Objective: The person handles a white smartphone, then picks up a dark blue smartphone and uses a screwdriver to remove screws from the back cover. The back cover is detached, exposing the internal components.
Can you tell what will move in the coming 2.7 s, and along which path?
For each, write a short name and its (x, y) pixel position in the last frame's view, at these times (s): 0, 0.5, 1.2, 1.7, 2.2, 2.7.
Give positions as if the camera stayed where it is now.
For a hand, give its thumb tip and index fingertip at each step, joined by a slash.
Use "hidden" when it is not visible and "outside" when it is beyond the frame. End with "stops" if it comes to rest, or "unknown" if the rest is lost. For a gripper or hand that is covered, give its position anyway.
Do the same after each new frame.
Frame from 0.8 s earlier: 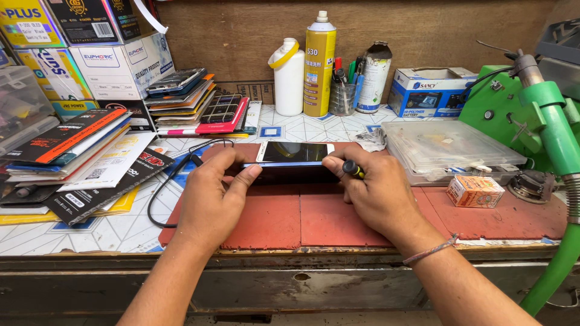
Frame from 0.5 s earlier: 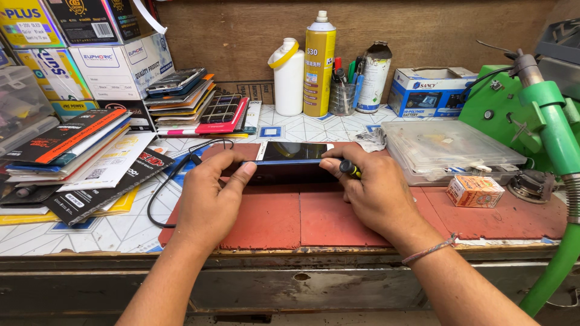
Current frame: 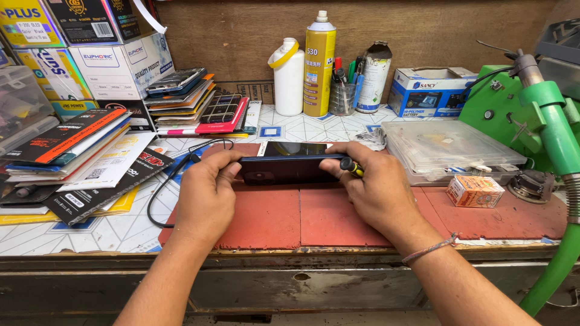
dark blue smartphone: (292, 169) (292, 168) (295, 175) (298, 182) stops
yellow and black screwdriver: (353, 167) (345, 169) (343, 169) (340, 171) (335, 183) (338, 181)
left hand: (236, 164)/(242, 157) (251, 180)/(248, 142) (278, 199)/(259, 149) (284, 207)/(260, 165) (291, 209)/(264, 177) (290, 198)/(259, 181)
right hand: (324, 167)/(330, 152) (324, 169)/(338, 146) (324, 164)/(325, 145) (322, 170)/(322, 158) (305, 198)/(319, 174) (306, 203)/(326, 177)

